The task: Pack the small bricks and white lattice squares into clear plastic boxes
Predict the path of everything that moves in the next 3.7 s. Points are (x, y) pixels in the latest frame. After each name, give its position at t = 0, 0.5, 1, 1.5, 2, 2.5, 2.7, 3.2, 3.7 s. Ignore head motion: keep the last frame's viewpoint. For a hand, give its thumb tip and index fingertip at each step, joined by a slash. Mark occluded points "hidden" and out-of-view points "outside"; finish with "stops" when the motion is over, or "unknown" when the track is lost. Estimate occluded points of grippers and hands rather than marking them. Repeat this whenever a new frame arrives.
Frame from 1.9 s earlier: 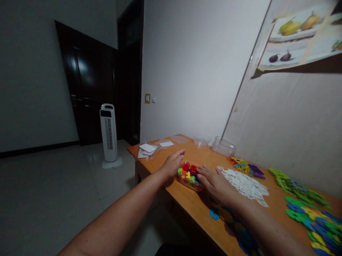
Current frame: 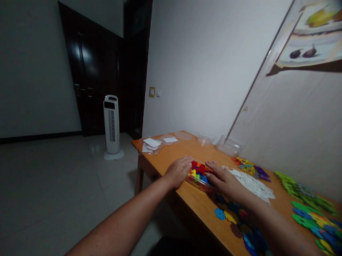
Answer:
clear plastic box of small colorful bricks: (200, 178) (198, 177) (196, 177) (192, 175) (192, 175) (191, 175) (191, 172) (192, 174) (197, 175)
left hand: (191, 164)/(195, 161) (191, 165)/(196, 162) (189, 161)/(192, 155) (188, 161)/(190, 155) (186, 157)/(191, 156) (185, 156)/(190, 154) (185, 156)/(190, 153) (185, 157)/(190, 154) (190, 161)/(194, 160)
right hand: (207, 173)/(204, 164) (207, 180)/(199, 170) (203, 180)/(199, 165) (191, 183)/(190, 161) (190, 187)/(190, 161) (189, 185)/(190, 159) (188, 183)/(188, 156) (192, 184)/(193, 159) (201, 187)/(202, 163)

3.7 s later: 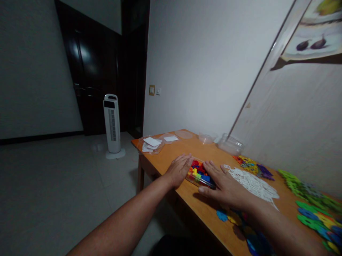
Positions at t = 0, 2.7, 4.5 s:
clear lid with pink and white label: (151, 142) (161, 141) (208, 169)
left hand: (191, 161)/(196, 160) (162, 144)/(160, 144) (188, 159)/(186, 154)

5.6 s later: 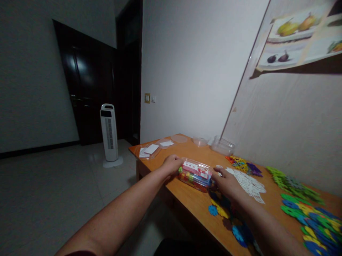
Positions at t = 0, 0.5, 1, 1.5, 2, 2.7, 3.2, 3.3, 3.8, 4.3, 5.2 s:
clear plastic box of small colorful bricks: (195, 179) (194, 179) (194, 179) (194, 180) (193, 179) (194, 180) (194, 179) (194, 180) (191, 178) (188, 176) (195, 179)
clear lid with pink and white label: (196, 169) (195, 169) (195, 169) (195, 169) (193, 169) (194, 169) (194, 168) (194, 168) (190, 167) (186, 167) (191, 168)
right hand: (211, 171)/(212, 170) (210, 170)/(211, 168) (210, 169)/(210, 168) (210, 170)/(210, 168) (209, 170)/(210, 168) (210, 170)/(211, 168) (209, 169)/(210, 176) (210, 169)/(210, 176) (193, 177)/(196, 159) (187, 180)/(187, 163) (203, 165)/(207, 159)

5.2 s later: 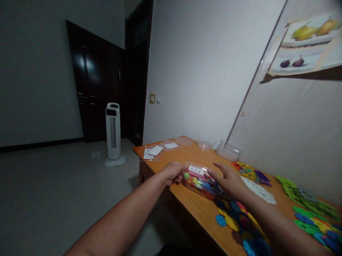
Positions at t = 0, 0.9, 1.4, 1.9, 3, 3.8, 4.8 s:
clear lid with pink and white label: (200, 174) (202, 174) (210, 152) (200, 159) stops
small orange brick: hidden hidden hidden hidden hidden (199, 168) (209, 166)
left hand: (190, 168)/(185, 172) (180, 158)/(177, 165) (146, 152)/(146, 153) (147, 156)/(147, 155) (150, 156)/(150, 156) (196, 167)/(199, 164) (204, 165)/(204, 165)
right hand: (210, 170)/(213, 164) (220, 177)/(221, 184) (220, 159)/(222, 164) (217, 165)/(215, 165) (203, 170)/(207, 175) (204, 166)/(208, 170) (219, 162)/(218, 166)

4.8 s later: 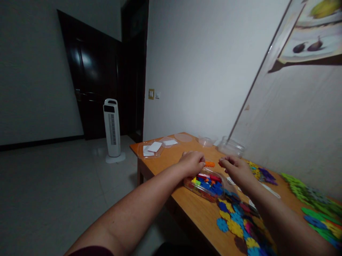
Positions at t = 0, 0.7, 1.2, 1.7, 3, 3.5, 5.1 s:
left hand: (204, 164)/(204, 163) (194, 168)/(199, 171) (199, 167)/(202, 168) (195, 157)/(197, 163) (190, 168)/(190, 169) (191, 167)/(191, 168) (191, 165)/(196, 168)
right hand: (220, 160)/(219, 164) (210, 168)/(210, 168) (220, 161)/(219, 164) (212, 169)/(207, 162) (212, 173)/(214, 177) (215, 175)/(218, 180) unknown

